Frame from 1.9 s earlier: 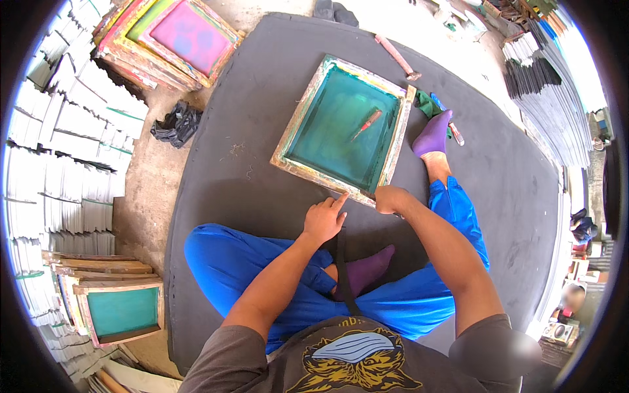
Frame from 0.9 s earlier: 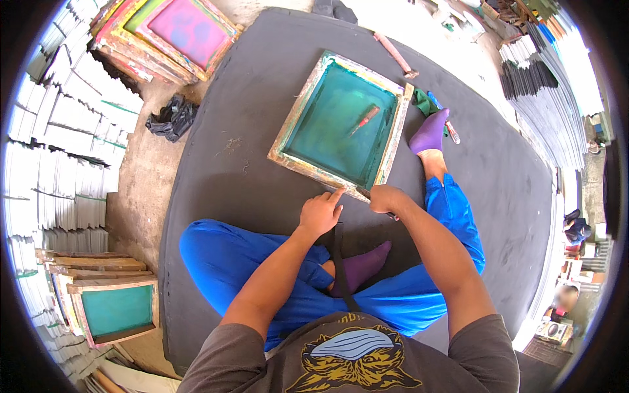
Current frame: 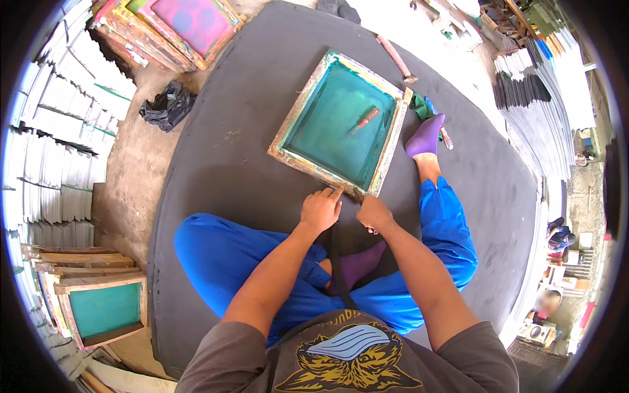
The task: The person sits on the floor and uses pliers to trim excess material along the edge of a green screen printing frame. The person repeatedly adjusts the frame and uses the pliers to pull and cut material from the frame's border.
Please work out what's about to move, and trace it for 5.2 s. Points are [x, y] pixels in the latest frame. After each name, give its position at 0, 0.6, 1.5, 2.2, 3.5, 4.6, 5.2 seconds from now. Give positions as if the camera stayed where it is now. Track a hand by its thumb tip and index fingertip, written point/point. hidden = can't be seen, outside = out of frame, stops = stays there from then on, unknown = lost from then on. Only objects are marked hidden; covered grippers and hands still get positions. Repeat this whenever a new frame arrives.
black-handled pliers: [366, 208] [335, 212] [365, 205] [360, 210] [299, 190] [285, 201] [370, 203]
left hand: [340, 203]/[341, 186] [333, 194]/[332, 192] [321, 183]/[316, 190] [325, 185]/[318, 191] [280, 162]/[285, 165] [271, 169]/[271, 177] [297, 185]/[291, 185]
right hand: [367, 213]/[367, 214] [336, 222]/[339, 214] [356, 201]/[358, 210] [354, 212]/[358, 218] [297, 199]/[302, 204] [279, 200]/[285, 210] [362, 206]/[371, 207]

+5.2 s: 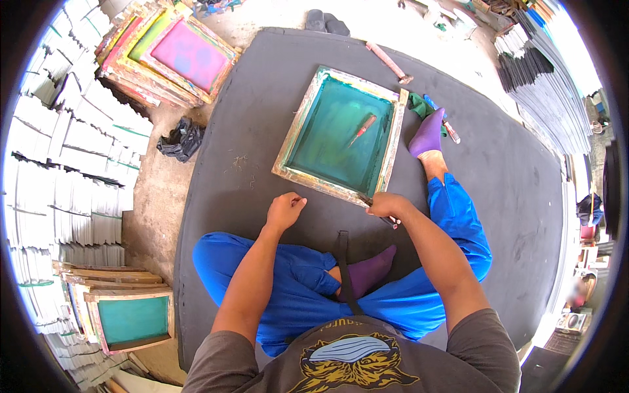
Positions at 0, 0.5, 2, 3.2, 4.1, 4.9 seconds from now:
black-handled pliers: [378, 209] [378, 207] [321, 218] [352, 218] [353, 216] [313, 217]
left hand: [305, 200]/[300, 201] [311, 198]/[306, 198] [313, 196]/[313, 205] [314, 201]/[309, 191] [318, 200]/[315, 192] [306, 191]/[307, 194]
right hand: [369, 213]/[380, 213] [373, 211]/[386, 214] [318, 226]/[323, 233] [343, 213]/[346, 223] [348, 218]/[350, 222] [303, 214]/[305, 223]

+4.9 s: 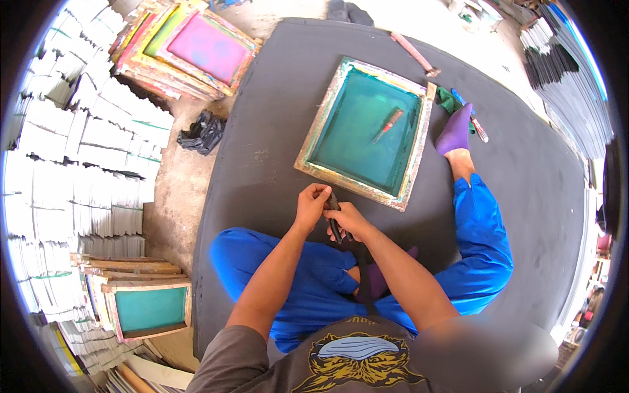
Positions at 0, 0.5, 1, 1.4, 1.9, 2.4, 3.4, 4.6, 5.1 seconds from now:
black-handled pliers: [335, 214] [322, 209] [335, 213] [335, 212] [343, 213] [379, 215] [377, 212] [393, 209] [384, 210]
left hand: [329, 187]/[331, 190] [289, 175]/[295, 183] [316, 204]/[300, 182] [312, 199]/[296, 175] [293, 187]/[271, 171] unknown
right hand: [325, 211]/[328, 220] [312, 203]/[311, 214] [326, 207]/[323, 218] [327, 207]/[325, 218] [335, 210]/[334, 218] [371, 210]/[369, 221] [372, 213]/[373, 225] [383, 211]/[398, 221] [380, 212]/[386, 224]

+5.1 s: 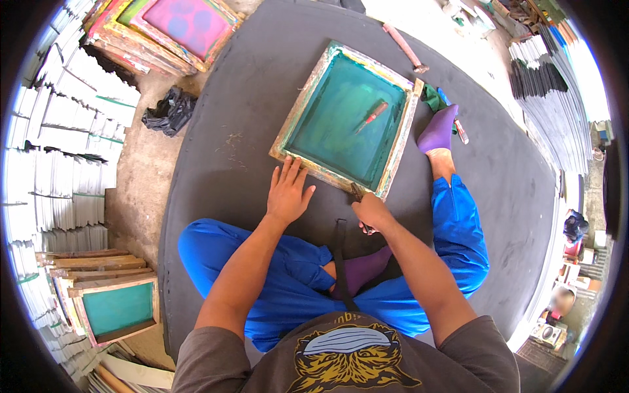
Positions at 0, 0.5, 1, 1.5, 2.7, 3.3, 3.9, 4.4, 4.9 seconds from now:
black-handled pliers: [361, 203] [352, 207] [272, 202] [263, 195] [346, 211] [349, 202] [348, 201] [343, 202] [309, 211]
left hand: [312, 187]/[304, 168] [311, 187]/[304, 171] [258, 170]/[265, 176] [247, 165]/[252, 168] [272, 178]/[247, 161] [286, 176]/[264, 158] [291, 175]/[270, 152] [287, 175]/[269, 151] [303, 181]/[300, 182]
right hand: [356, 205]/[362, 218] [344, 209]/[346, 216] [261, 199]/[265, 209] [251, 195]/[258, 206] [338, 202]/[343, 220] [340, 192]/[346, 211] [340, 201]/[341, 209] [336, 201]/[335, 208] [298, 207]/[296, 212]

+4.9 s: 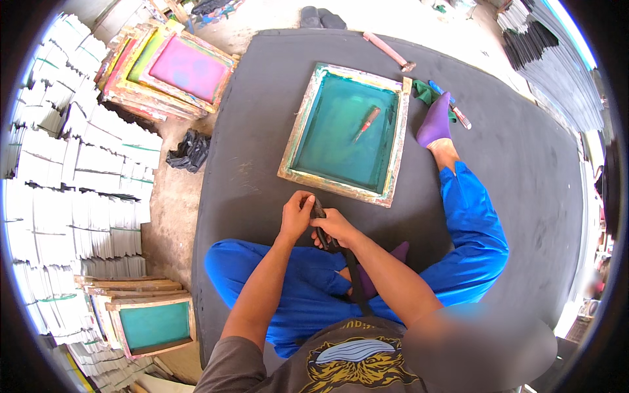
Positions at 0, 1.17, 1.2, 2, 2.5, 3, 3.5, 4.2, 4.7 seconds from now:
black-handled pliers: [321, 222] [363, 213] [360, 213] [357, 206] [322, 211] [300, 214] [356, 209] [366, 206] [354, 209]
left hand: [312, 196]/[311, 197] [299, 188]/[286, 175] [299, 189]/[285, 175] [301, 189]/[289, 174] [309, 191]/[311, 194] [264, 183]/[268, 187] [289, 183]/[280, 175] stops
right hand: [310, 219]/[311, 225] [353, 209]/[355, 217] [352, 210]/[355, 217] [353, 206]/[357, 214] [316, 216]/[320, 223] [292, 216]/[295, 218] [350, 207]/[351, 214] [358, 212]/[361, 212] [351, 217]/[354, 216]

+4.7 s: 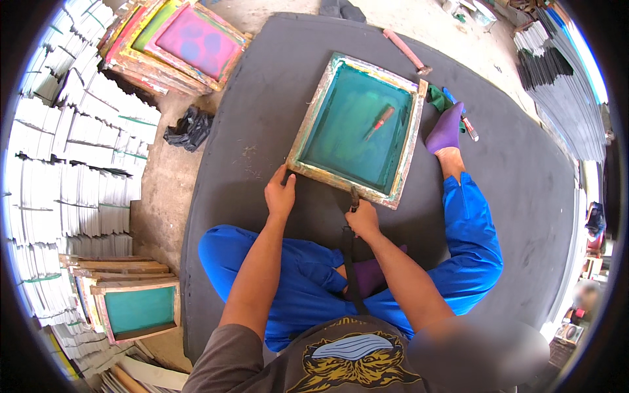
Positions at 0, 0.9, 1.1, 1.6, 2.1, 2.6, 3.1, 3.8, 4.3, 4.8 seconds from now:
black-handled pliers: [355, 205] [363, 207] [365, 204] [355, 203] [340, 207] [297, 196] [286, 194] [359, 209] [359, 209] [355, 203]
left hand: [291, 176]/[282, 164] [291, 172]/[284, 162] [291, 171]/[284, 161] [292, 175]/[285, 167] [310, 186]/[309, 186] [280, 170]/[291, 175] [256, 165]/[265, 167] [267, 167]/[274, 170] [273, 165]/[281, 168] [284, 166]/[291, 172]
right hand: [350, 213]/[353, 212] [353, 203]/[362, 214] [359, 205]/[364, 211] [350, 205]/[355, 210] [333, 210]/[337, 211] [287, 191]/[292, 198] [279, 186]/[281, 199] [352, 202]/[354, 211] [350, 207]/[353, 216] [348, 208]/[349, 217]

